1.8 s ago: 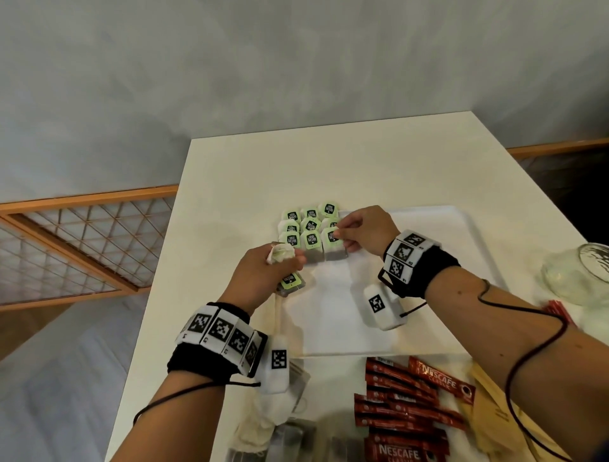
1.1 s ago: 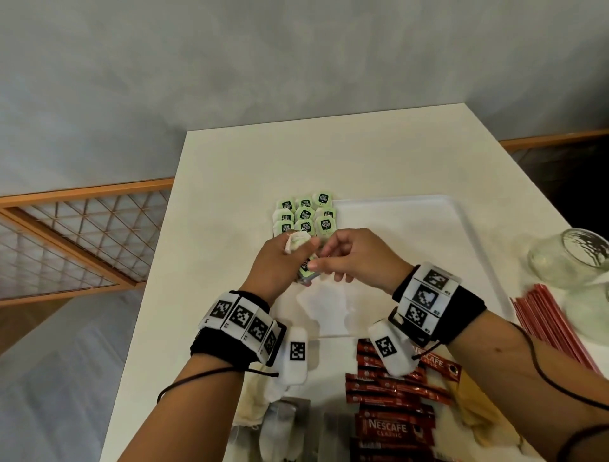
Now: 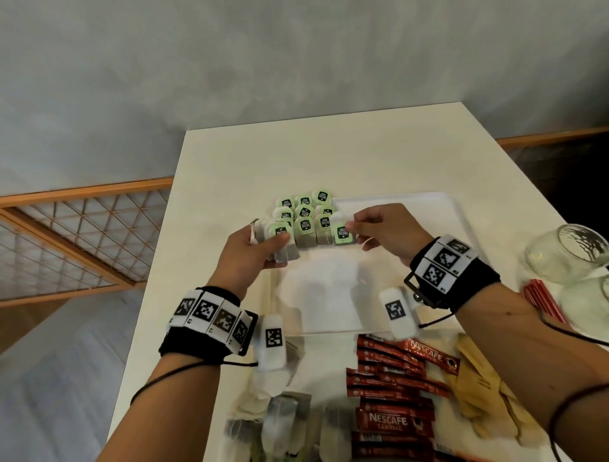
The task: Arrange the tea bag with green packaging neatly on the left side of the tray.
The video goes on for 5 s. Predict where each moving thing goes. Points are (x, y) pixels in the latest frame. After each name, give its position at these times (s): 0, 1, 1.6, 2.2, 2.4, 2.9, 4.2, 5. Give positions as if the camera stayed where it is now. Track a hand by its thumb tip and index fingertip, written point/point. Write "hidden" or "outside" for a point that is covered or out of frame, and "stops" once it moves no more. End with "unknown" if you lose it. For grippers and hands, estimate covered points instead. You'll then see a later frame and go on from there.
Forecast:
bunch of green-tagged tea bags: (278, 239) (282, 247) (265, 240) (265, 246) (267, 246) (270, 242) (262, 247) hidden
green-tagged tea bag: (343, 233) (325, 243) stops
green-tagged tea bag: hidden (293, 249) (313, 239) (303, 243) stops
left hand: (285, 236)/(284, 228) (296, 246)/(293, 234) (273, 233)/(273, 233) (273, 238)/(272, 237) (275, 240)/(273, 238) (287, 239)/(286, 239) (266, 248)/(261, 249) (279, 231)/(288, 240)
right hand: (347, 227)/(351, 227) (311, 229)/(315, 229) (322, 227)/(326, 227) (308, 231)/(313, 230) (308, 229)/(312, 229) (292, 233)/(295, 233) (286, 223)/(290, 222) (299, 230)/(303, 234)

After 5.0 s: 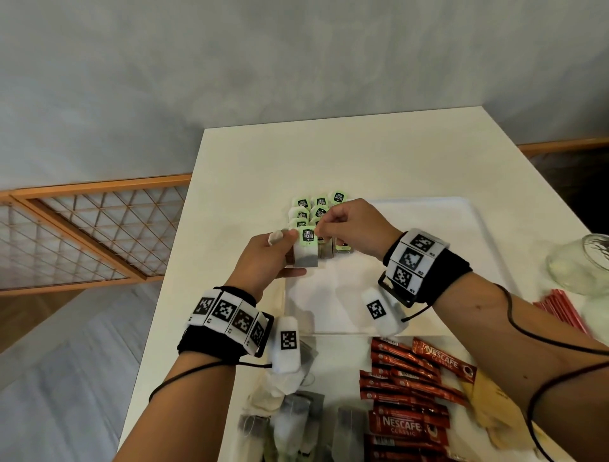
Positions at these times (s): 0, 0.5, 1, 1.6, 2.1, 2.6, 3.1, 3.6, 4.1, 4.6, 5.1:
green-tagged tea bag: (306, 246) (328, 252) (345, 247) (343, 244) (344, 249) stops
green-tagged tea bag: (276, 237) (275, 231) (277, 234) (295, 253) (313, 255) (308, 242) (321, 250) (304, 251) stops
left hand: (296, 230)/(305, 239) (299, 231)/(302, 237) (284, 240)/(301, 243) (308, 243)/(316, 253) (320, 242)/(335, 256) (309, 237)/(306, 242) (312, 238)/(317, 246) (298, 239)/(300, 245) (296, 241)/(294, 238) (293, 242)/(283, 231) (296, 414)/(312, 382)
right hand: (316, 230)/(320, 234) (333, 236)/(335, 240) (353, 237)/(353, 240) (342, 225)/(343, 222) (335, 261)/(327, 257) (342, 234)/(339, 234) (331, 235)/(329, 232) (329, 231)/(331, 223) (349, 238)/(349, 232) (344, 259)/(341, 251) (328, 367)/(325, 354)

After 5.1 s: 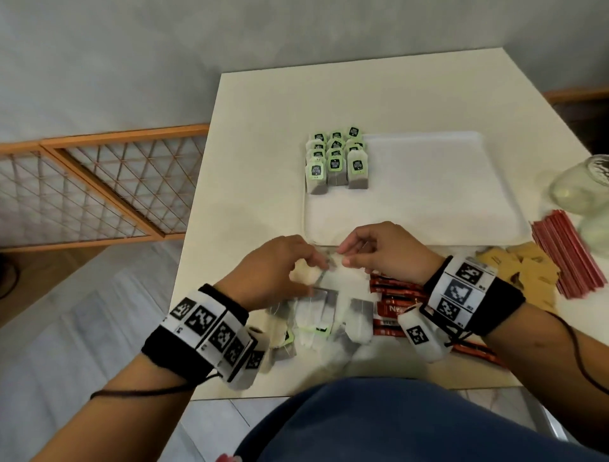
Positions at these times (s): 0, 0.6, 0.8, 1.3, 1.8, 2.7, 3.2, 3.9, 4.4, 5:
bunch of green-tagged tea bags: (315, 311) (328, 310) (333, 304) (344, 281) (346, 246) (326, 242) (332, 240) (343, 223) (326, 202) (323, 196)
green-tagged tea bag: (359, 320) (359, 320) (359, 320) (359, 320) (359, 320) (355, 296) (369, 231) (359, 227) (349, 195) (343, 199)
left hand: (315, 294)/(329, 270) (328, 310)/(334, 293) (328, 307)/(339, 285) (344, 291)/(347, 273) (348, 245)/(355, 228) (332, 246)/(338, 240) (338, 241)/(340, 243) (355, 219)/(346, 212) (330, 197)/(334, 192) (335, 190)/(338, 188)
right hand: (343, 262)/(339, 253) (348, 284)/(344, 270) (349, 284)/(345, 268) (365, 273)/(351, 248) (357, 253)/(351, 237) (358, 302)/(362, 290) (368, 237)/(372, 226) (362, 211)/(358, 198) (359, 185)/(360, 184) (344, 187)/(344, 182)

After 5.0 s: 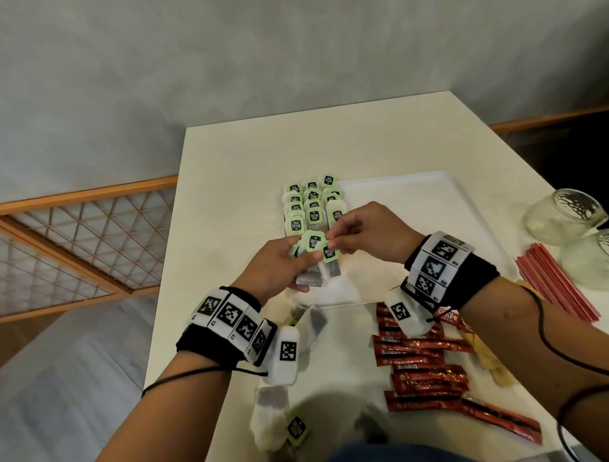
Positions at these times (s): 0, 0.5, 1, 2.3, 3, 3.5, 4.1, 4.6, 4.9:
bunch of green-tagged tea bags: (308, 257) (285, 253) (285, 253) (299, 255) (287, 249) (293, 247) (290, 240) hidden hidden
green-tagged tea bag: (330, 259) (325, 240) (319, 230) hidden (319, 232) (319, 232) hidden hidden hidden
green-tagged tea bag: hidden hidden hidden (318, 237) (346, 234) (341, 231) (341, 237) stops
green-tagged tea bag: hidden hidden hidden hidden hidden (302, 248) (310, 246) (322, 240) (321, 241)
left hand: (321, 251)/(324, 247) (290, 244)/(293, 244) (293, 250)/(293, 247) (313, 261)/(313, 241) (290, 246)/(294, 239) (299, 252)/(299, 237) (304, 245)/(303, 229) (268, 237)/(279, 240) (266, 244)/(279, 243)
right hand: (329, 245)/(328, 239) (329, 231)/(333, 230) (320, 218)/(319, 215) (322, 224)/(324, 222) (346, 221)/(347, 221) (338, 215)/(340, 208) (312, 231)/(313, 231) (324, 228)/(326, 229) (324, 231)/(322, 227)

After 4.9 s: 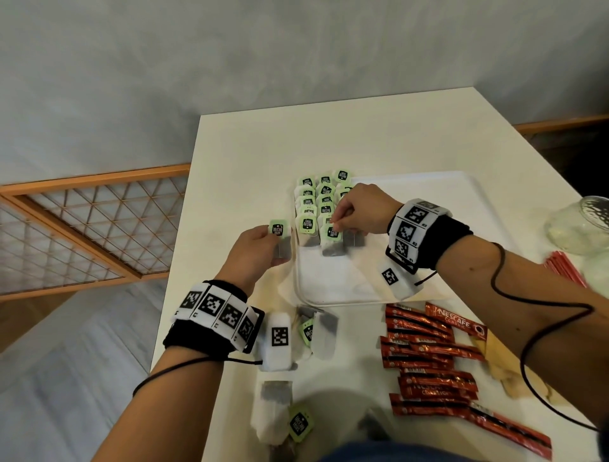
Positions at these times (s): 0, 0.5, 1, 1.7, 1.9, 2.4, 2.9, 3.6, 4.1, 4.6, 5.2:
green-tagged tea bag: (280, 238) (311, 241) (310, 238) stops
bunch of green-tagged tea bags: hidden hidden hidden (278, 358) (288, 351) (311, 325) (302, 301) (300, 298) (304, 304) (310, 316) (302, 309)
green-tagged tea bag: (324, 334) (324, 334) (324, 334) (331, 334) (334, 333) (324, 321) hidden hidden hidden hidden hidden
green-tagged tea bag: hidden hidden hidden hidden hidden hidden (342, 348) (334, 316) hidden hidden hidden
green-tagged tea bag: hidden hidden hidden hidden hidden hidden hidden (343, 353) (343, 353) (335, 330) hidden
left hand: (276, 238)/(290, 237) (307, 236)/(305, 238) (298, 242)/(294, 244) (284, 373)/(258, 352) (285, 349)/(268, 345) (312, 304)/(304, 311) (295, 291)/(298, 290) (295, 287)/(300, 286) (305, 299)/(302, 291) (329, 295)/(329, 298) (310, 306)/(309, 290)
right hand: (335, 228)/(334, 223) (336, 217)/(337, 213) (346, 239)/(346, 234) (334, 341)/(332, 327) (337, 340)/(343, 328) (337, 325)/(349, 323) (348, 313)/(340, 300) (337, 305)/(339, 314) (336, 326)/(338, 310) (332, 317)/(341, 310) (335, 336)/(337, 322)

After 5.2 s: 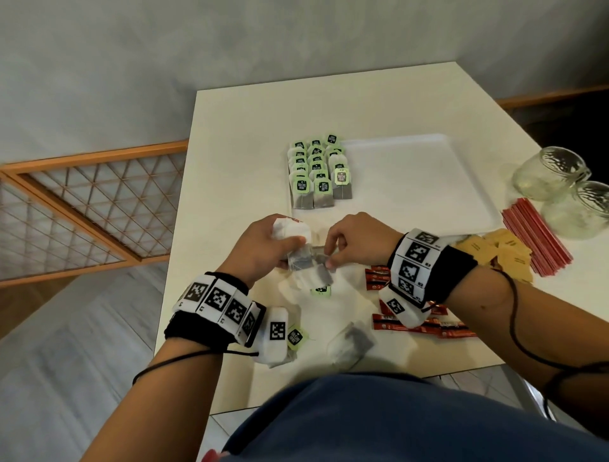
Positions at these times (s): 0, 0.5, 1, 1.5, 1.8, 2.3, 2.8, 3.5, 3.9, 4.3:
bunch of green-tagged tea bags: (295, 242) (292, 233) (336, 224) (328, 217) (324, 221) (316, 215) (317, 217) stops
green-tagged tea bag: (319, 274) (355, 232) (369, 221) (352, 208) (345, 212) (339, 204) (339, 202) (337, 203) (342, 208) (342, 207)
left hand: (302, 238)/(300, 226) (297, 227)/(302, 221) (355, 218)/(355, 193) (341, 199)/(337, 201) (336, 204)/(334, 201) (323, 196)/(322, 207) (325, 200)/(327, 208) (332, 201)/(332, 211) (327, 202)/(326, 209) (330, 203)/(331, 201)
right hand: (325, 267)/(326, 256) (368, 224)/(375, 226) (357, 214)/(348, 222) (358, 198)/(350, 229) (349, 228)/(342, 222) (357, 215)/(344, 205) (343, 218)/(359, 201) (345, 220)/(344, 203) (356, 215)/(354, 208) (348, 206)/(342, 192)

